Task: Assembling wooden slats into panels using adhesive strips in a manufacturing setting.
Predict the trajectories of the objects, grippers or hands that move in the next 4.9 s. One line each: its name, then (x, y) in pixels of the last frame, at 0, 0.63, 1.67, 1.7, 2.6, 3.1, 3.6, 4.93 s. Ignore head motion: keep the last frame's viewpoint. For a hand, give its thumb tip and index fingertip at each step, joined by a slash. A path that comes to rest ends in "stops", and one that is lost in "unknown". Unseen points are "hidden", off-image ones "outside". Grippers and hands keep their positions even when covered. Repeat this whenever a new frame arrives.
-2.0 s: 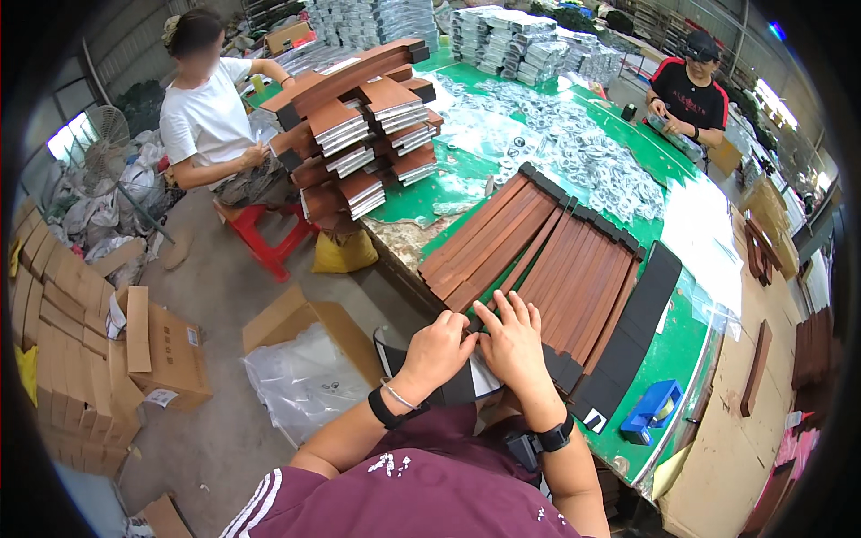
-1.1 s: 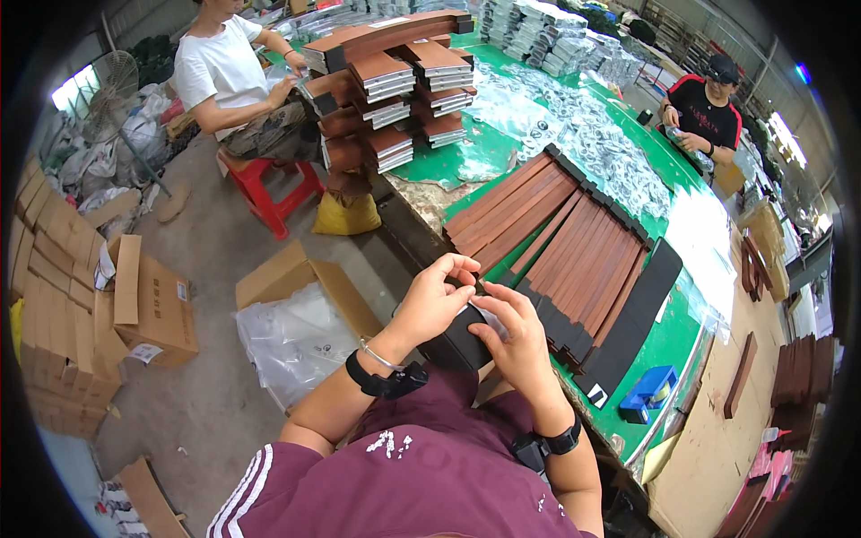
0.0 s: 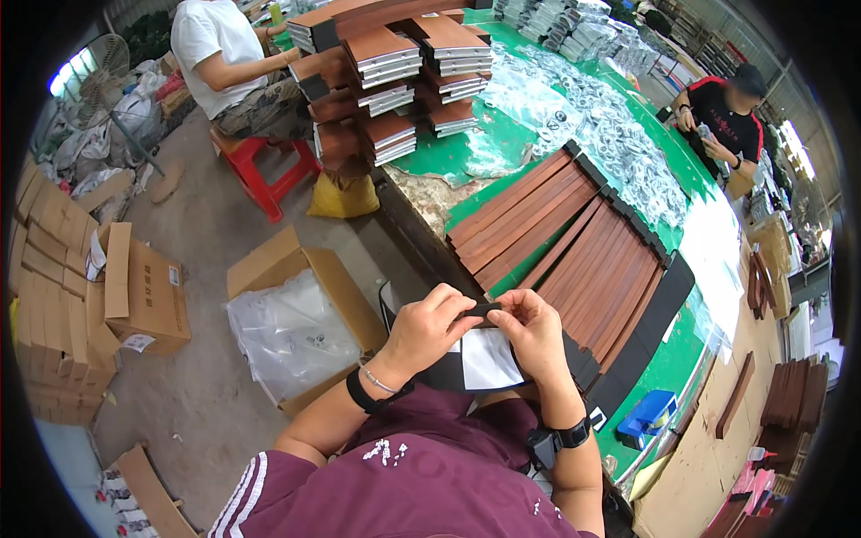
black adhesive pad sheet with white backing: (471, 360) (489, 353) stops
left hand: (477, 323)/(468, 305) (496, 310)/(480, 298) (492, 303)/(477, 293) (493, 303)/(477, 293) (489, 303)/(477, 291) (497, 296)/(483, 285) stops
right hand: (491, 314)/(496, 305) (511, 302)/(523, 268) (507, 299)/(530, 260) (507, 299)/(530, 260) (501, 299)/(497, 270) (507, 297)/(529, 261) (505, 295)/(526, 264) (503, 296)/(515, 263)

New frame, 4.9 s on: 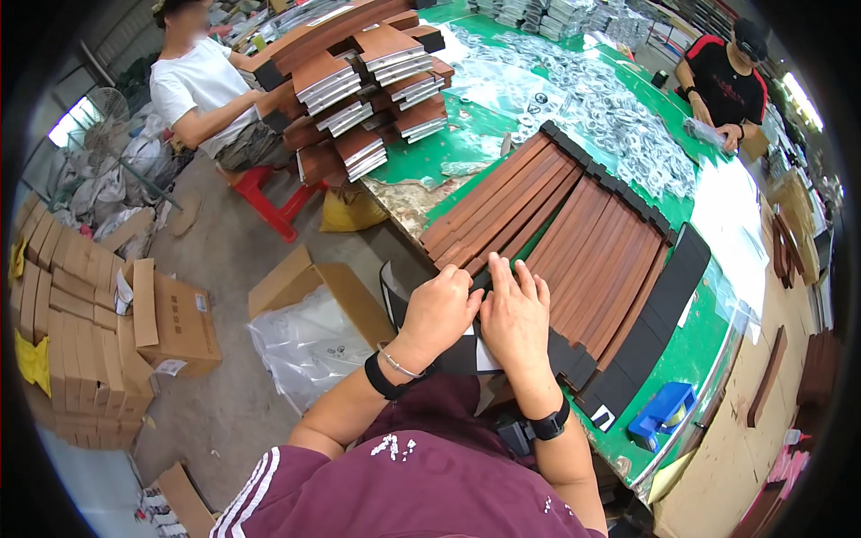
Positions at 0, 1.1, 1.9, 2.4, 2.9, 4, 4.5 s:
black adhesive pad sheet with white backing: (471, 354) (471, 354) (429, 338) (432, 341) (451, 355) (467, 354) (467, 354)
reddish-brown wooden slat: (534, 221) (537, 220) (553, 224) stops
left hand: (478, 294)/(466, 287) (476, 298)/(465, 287) (435, 289)/(428, 261) (443, 299)/(438, 277) (459, 311)/(447, 294) (470, 297)/(456, 290) (471, 299)/(457, 290)
right hand: (489, 294)/(498, 259) (488, 296)/(482, 264) (438, 345)/(434, 319) (439, 357)/(427, 351) (472, 299)/(474, 273) (498, 282)/(507, 246) (497, 282)/(506, 246)

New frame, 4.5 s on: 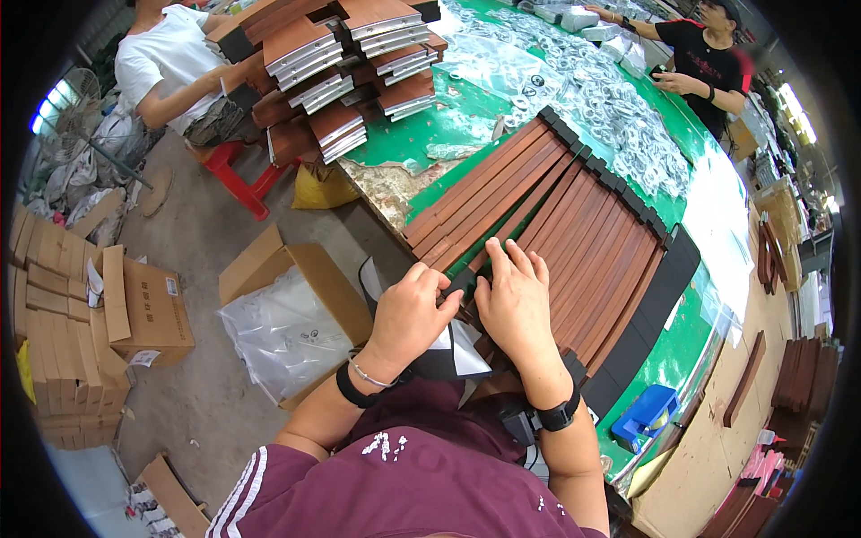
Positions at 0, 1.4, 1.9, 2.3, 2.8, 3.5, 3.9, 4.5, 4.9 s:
black adhesive pad sheet with white backing: (451, 354) (451, 354) (451, 354) (451, 354) (418, 341) (444, 352) stops
left hand: (456, 296)/(442, 286) (456, 293)/(441, 286) (453, 302)/(442, 289) (465, 307)/(453, 291) (422, 281)/(413, 257) (437, 329)/(435, 299) (429, 307)/(421, 292) (449, 293)/(434, 273) (451, 295)/(439, 277)
right hand: (485, 279)/(495, 241) (480, 282)/(474, 243) (474, 292)/(456, 262) (481, 286)/(467, 265) (421, 368)/(415, 345) (454, 334)/(458, 319) (451, 303)/(454, 257) (483, 272)/(472, 250) (482, 274)/(475, 257)

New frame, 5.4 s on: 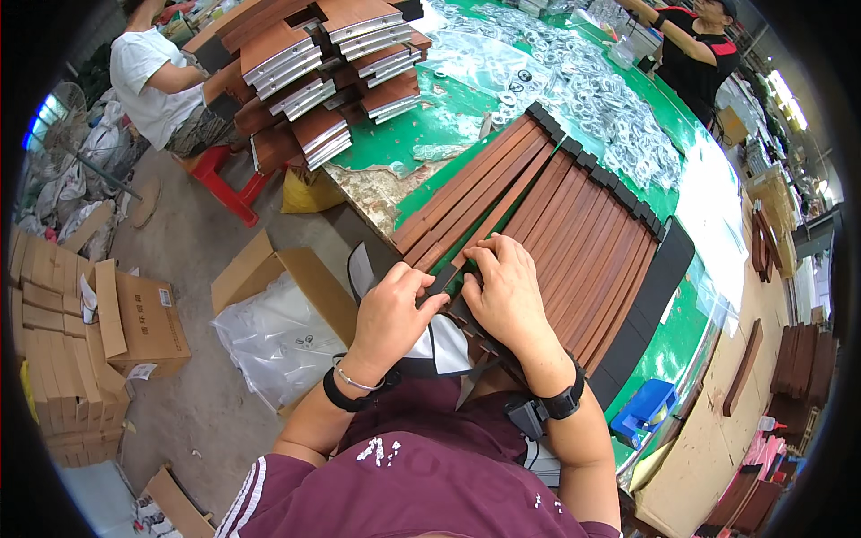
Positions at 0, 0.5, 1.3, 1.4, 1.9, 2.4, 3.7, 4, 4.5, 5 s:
black adhesive pad sheet with white backing: (436, 350) (436, 350) (436, 350) (436, 350) (436, 350) (402, 329) (430, 346) stops
reddish-brown wooden slat: (503, 204) (503, 204) (504, 205) (505, 205) (521, 201) (514, 203) stops
left hand: (442, 300)/(427, 284) (440, 297)/(426, 284) (439, 301)/(427, 287) (438, 301)/(426, 287) (436, 301)/(427, 275) (394, 262)/(382, 238) (419, 296)/(407, 284) (441, 289)/(425, 277) (431, 286)/(417, 277) (427, 284)/(416, 277)
right hand: (472, 276)/(473, 254) (470, 276)/(472, 254) (456, 294)/(441, 272) (456, 293)/(442, 271) (461, 285)/(454, 270) (401, 372)/(396, 342) (467, 265)/(460, 235) (467, 271)/(464, 238) (457, 273)/(461, 235) unknown

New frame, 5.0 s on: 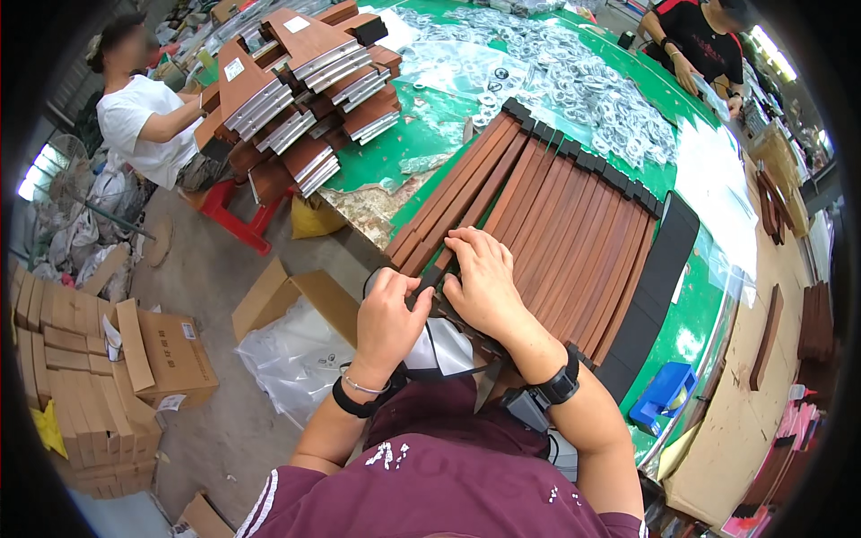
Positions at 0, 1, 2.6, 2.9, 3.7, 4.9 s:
black adhesive pad sheet with white backing: (437, 350) (437, 350) (437, 350) (437, 350) (404, 347) (437, 343)
reddish-brown wooden slat: (480, 200) (479, 199) (479, 200) (491, 199) (499, 196) (499, 196)
left hand: (427, 292)/(415, 287) (426, 287)/(413, 285) (428, 291)/(417, 283) (426, 303)/(416, 276) (385, 290)/(374, 269) (412, 314)/(398, 301)

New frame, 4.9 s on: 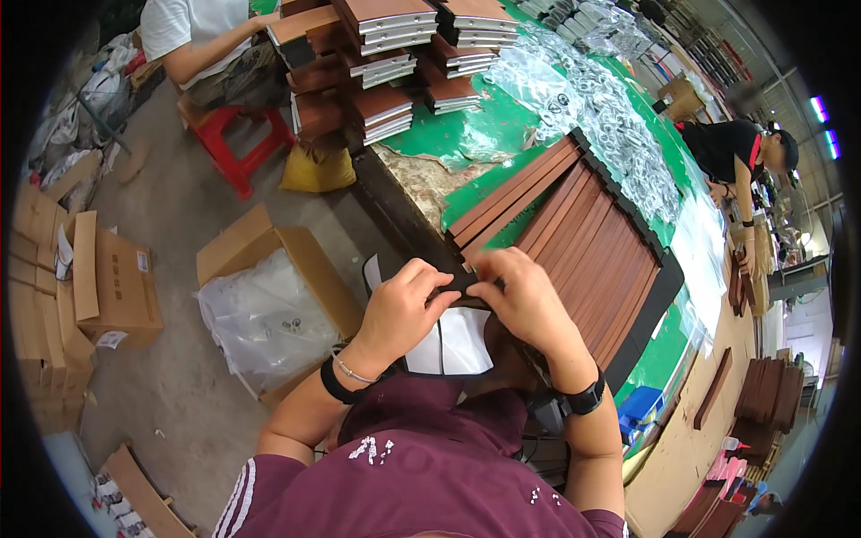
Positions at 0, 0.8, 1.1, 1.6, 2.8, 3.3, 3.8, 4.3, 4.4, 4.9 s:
left hand: (454, 297)/(445, 280) (475, 269)/(462, 257) (471, 264)/(459, 256) (469, 261)/(458, 254) (469, 271)/(456, 259) (468, 255)/(456, 249) (465, 265)/(450, 257) stops
right hand: (480, 284)/(479, 262) (503, 254)/(499, 230) (500, 253)/(497, 228) (497, 252)/(496, 226) (489, 260)/(477, 238) (493, 252)/(494, 223) stops

